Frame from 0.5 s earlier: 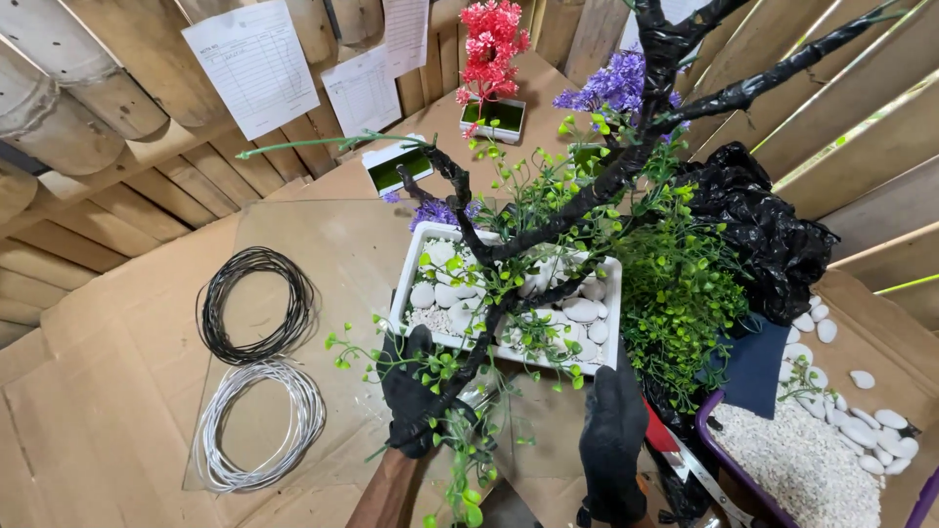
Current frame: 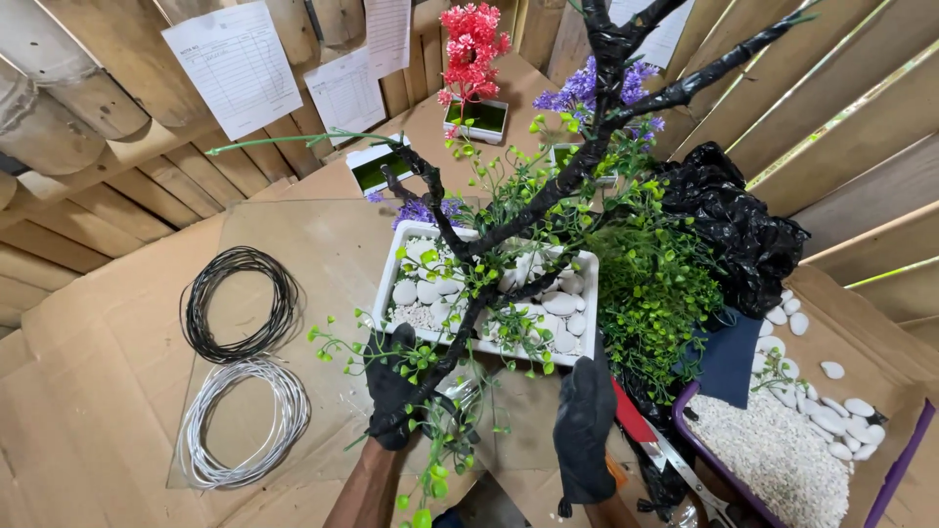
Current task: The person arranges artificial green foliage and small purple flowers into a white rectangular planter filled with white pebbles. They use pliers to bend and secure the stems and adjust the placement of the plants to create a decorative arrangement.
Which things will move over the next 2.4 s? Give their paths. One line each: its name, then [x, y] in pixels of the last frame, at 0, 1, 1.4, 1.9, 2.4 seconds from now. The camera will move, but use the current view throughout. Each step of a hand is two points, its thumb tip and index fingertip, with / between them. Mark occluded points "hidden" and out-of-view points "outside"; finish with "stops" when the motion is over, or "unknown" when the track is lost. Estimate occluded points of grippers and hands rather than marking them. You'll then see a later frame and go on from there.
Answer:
left hand: [410, 367]/[380, 331] [429, 366]/[386, 330] [439, 373]/[386, 330] [448, 372]/[411, 336] [447, 376]/[424, 345]
right hand: [584, 367]/[591, 337] [575, 374]/[590, 364] [576, 369]/[580, 347] [569, 370]/[594, 360] [561, 363]/[588, 352]

